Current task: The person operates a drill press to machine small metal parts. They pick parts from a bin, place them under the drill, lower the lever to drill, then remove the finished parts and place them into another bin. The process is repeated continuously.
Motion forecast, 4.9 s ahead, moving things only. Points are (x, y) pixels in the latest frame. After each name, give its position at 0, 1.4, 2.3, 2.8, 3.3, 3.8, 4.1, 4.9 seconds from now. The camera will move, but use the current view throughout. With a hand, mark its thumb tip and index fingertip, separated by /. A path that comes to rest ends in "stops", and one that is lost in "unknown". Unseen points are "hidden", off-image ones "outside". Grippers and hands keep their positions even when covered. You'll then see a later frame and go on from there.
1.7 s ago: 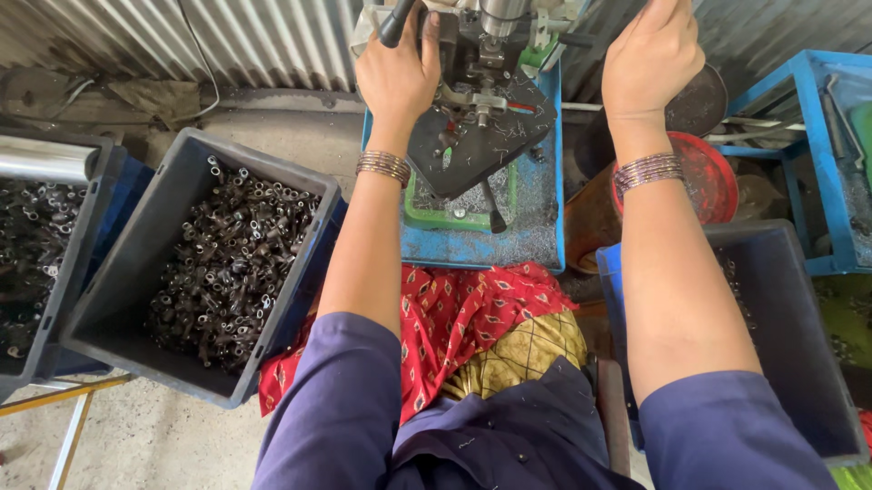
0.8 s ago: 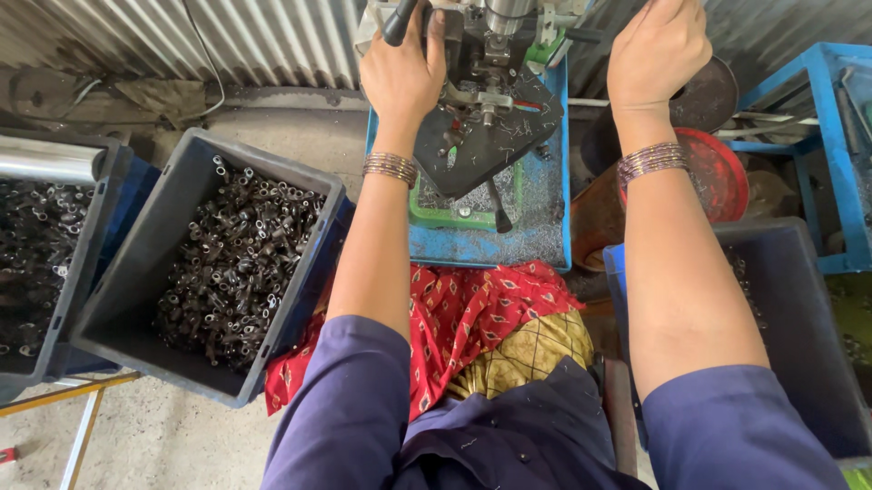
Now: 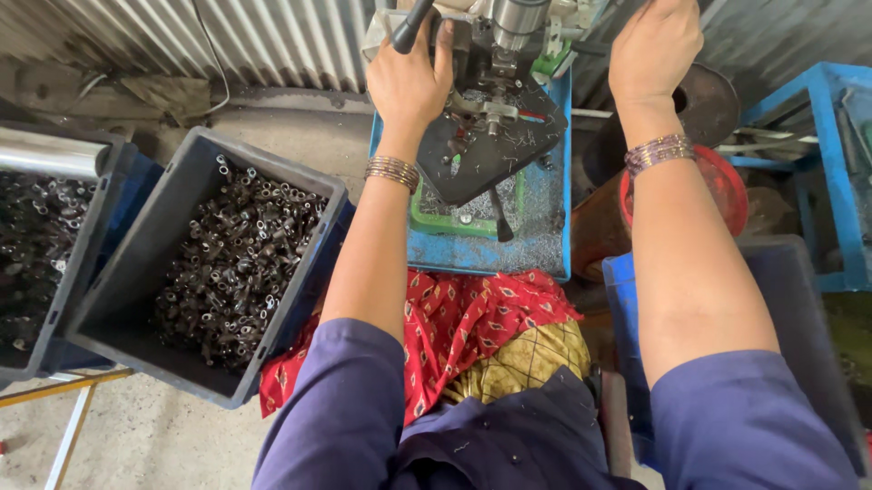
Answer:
metal toggle clamp: (473, 106) (420, 92) (420, 92) (420, 92) (420, 92) (470, 89) stops
small dark metal part: hidden hidden (520, 150) (491, 78) (492, 76) (510, 65) stops
left hand: (448, 25)/(431, 9) (645, 219)/(653, 184) (528, 148)/(529, 126) (482, 68)/(476, 61) (495, 74)/(504, 70) (447, 34)/outside (448, 25)/outside outside/(406, 40)
right hand: outside (706, 10)/(720, 27) outside/(722, 4) (715, 4)/(724, 2) (713, 4)/(718, 12) outside outside outside

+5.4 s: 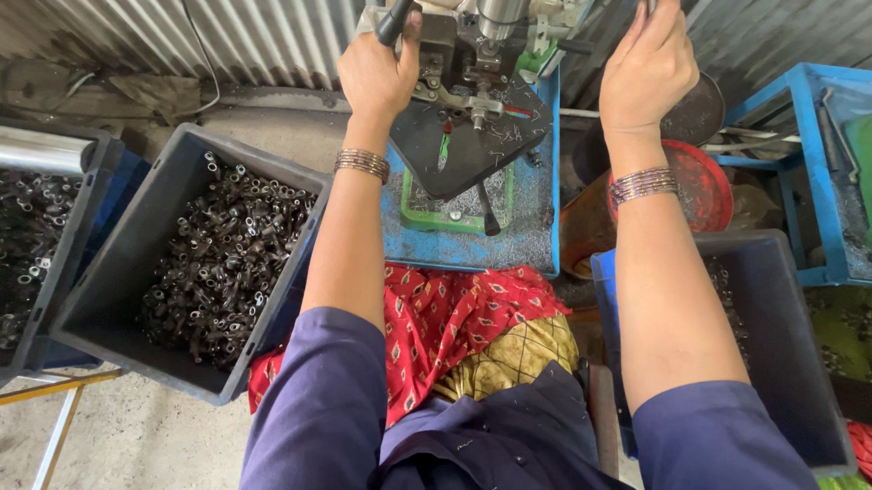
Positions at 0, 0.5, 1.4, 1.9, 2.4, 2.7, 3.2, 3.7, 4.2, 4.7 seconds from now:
drill press feed lever: (650, 7) (659, 6) (654, 12) (653, 9) outside outside (663, 7) (652, 12) hidden hidden
metal toggle clamp: (456, 99) (461, 99) (464, 102) (466, 99) (466, 97) (462, 92) (419, 88) stops
small dark metal part: hidden hidden hidden hidden hidden hidden hidden (447, 105) (446, 106) (448, 126)
left hand: (419, 17)/(403, 38) (432, 22)/(416, 7) (437, 26)/(414, 28) (438, 25)/(418, 22) (435, 20)/(407, 23) (420, 31)/(378, 4) (468, 66)/(483, 59) (604, 143)/(611, 131) (487, 131)/(454, 91) (480, 141)/(463, 122)
right hand: (643, 11)/outside (650, 8)/outside (648, 9)/outside outside outside (649, 10)/outside (656, 11)/(685, 12) (648, 9)/(662, 25) (654, 10)/(665, 21) (656, 15)/(668, 23)

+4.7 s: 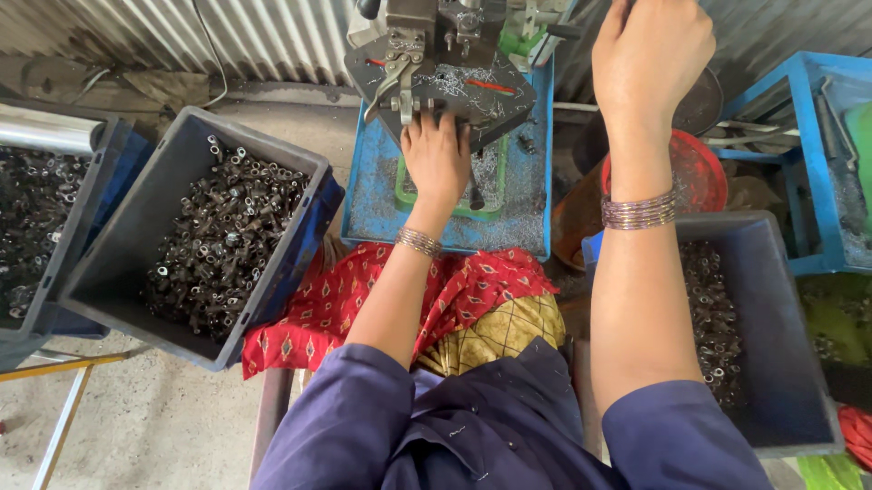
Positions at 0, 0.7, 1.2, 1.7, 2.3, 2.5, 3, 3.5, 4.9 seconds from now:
metal toggle clamp: (399, 73) (399, 73) (399, 73) (442, 79) stops
small dark metal part: (431, 113) (467, 63) (461, 59) stops
left hand: (465, 129)/(448, 110) (455, 57)/(435, 38) (466, 86)/(453, 64) (421, 35)/outside (424, 39)/outside (425, 41)/outside (432, 45)/outside (433, 45)/outside (428, 43)/(400, 0)
right hand: outside/(639, 7) outside (634, 6)/outside outside outside outside outside outside outside

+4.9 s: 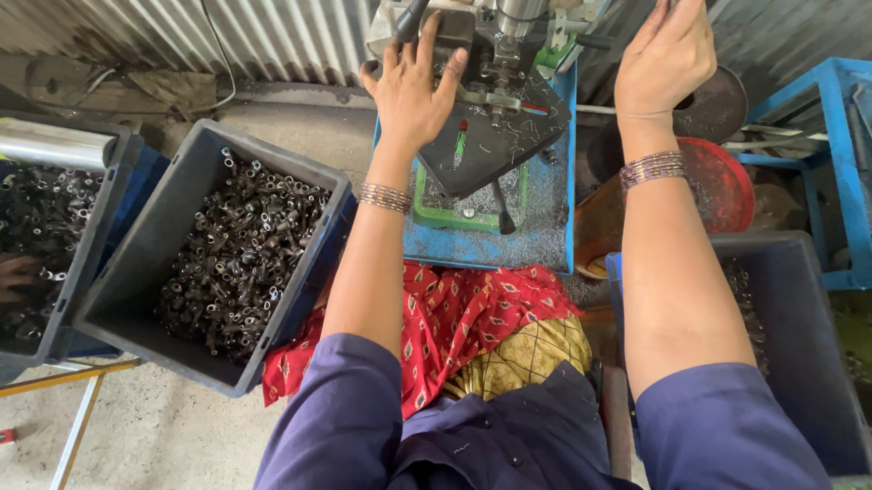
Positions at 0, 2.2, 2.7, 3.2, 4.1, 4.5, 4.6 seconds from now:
metal toggle clamp: (478, 98) (425, 101) stops
small dark metal part: (504, 82) (509, 158) (489, 291) (555, 306) hidden hidden hidden
left hand: (461, 57)/(432, 13) (460, 146)/(492, 113) (470, 260)/(492, 264) (543, 307)/(529, 276) (294, 235)/(242, 220) (282, 249)/(244, 229) (280, 253)/(243, 231)

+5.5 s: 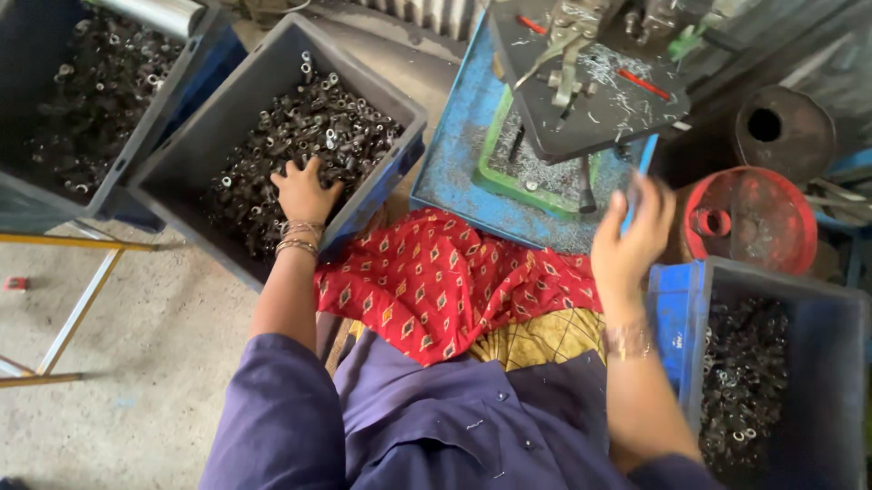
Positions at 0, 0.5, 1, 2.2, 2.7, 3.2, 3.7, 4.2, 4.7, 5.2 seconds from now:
handful of small metal parts: (305, 174) (303, 178) (304, 177) (592, 219) (651, 115) (610, 82) stops
handful of small metal parts: hidden hidden hidden hidden hidden hidden (311, 141) (324, 131) (331, 134) (281, 134)
left hand: (341, 186)/(320, 161) (338, 186)/(313, 160) (339, 188)/(312, 159) (591, 229)/(590, 200) (601, 219)/(601, 170) (355, 217)/(343, 201) (364, 155)/(320, 111) (375, 155)/(337, 112) (370, 153)/(351, 124) (290, 106)/(280, 109)
right hand: (607, 197)/(624, 177) (596, 112)/(623, 91) (587, 102)/(614, 79) (612, 196)/(572, 178) (704, 96)/(661, 78) (663, 99)/(643, 81) (575, 276)/(572, 261) (548, 309)/(546, 301) (541, 310)/(539, 302) (533, 313)/(530, 305)

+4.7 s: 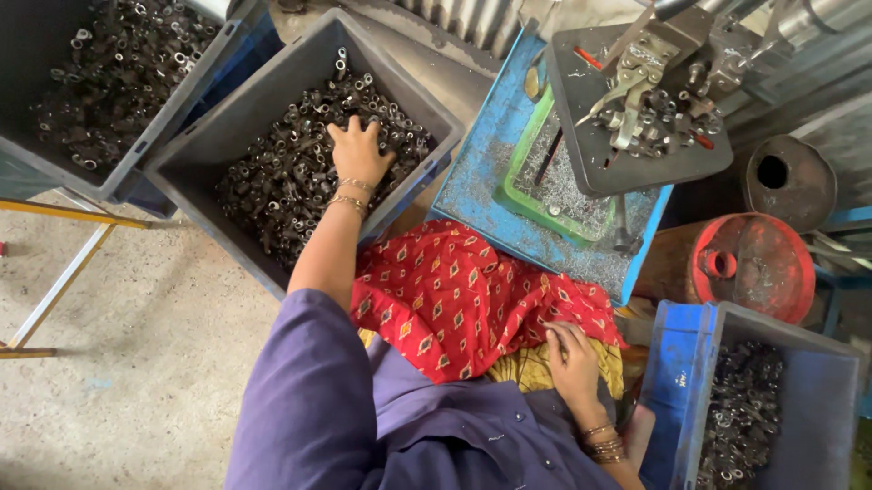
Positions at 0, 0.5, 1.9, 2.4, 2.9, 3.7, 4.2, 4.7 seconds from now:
handful of small metal parts: (356, 133) (308, 131) (562, 307) (631, 260) (664, 127) (649, 130) (646, 122) (646, 122)
left hand: (393, 157)/(377, 126) (322, 103)/(311, 104) (580, 346)/(583, 286) (550, 239)/(541, 185) (627, 173)/(591, 85) (614, 175)/(583, 92) (620, 179)/(590, 82) (623, 177)/(558, 92)
right hand: (551, 335)/(549, 326) (543, 337)/(540, 329) (542, 325)/(561, 289) (669, 249)/(644, 230) (737, 141)/(712, 110) (654, 141)/(686, 104) (678, 144)/(706, 113) (691, 148)/(702, 148)

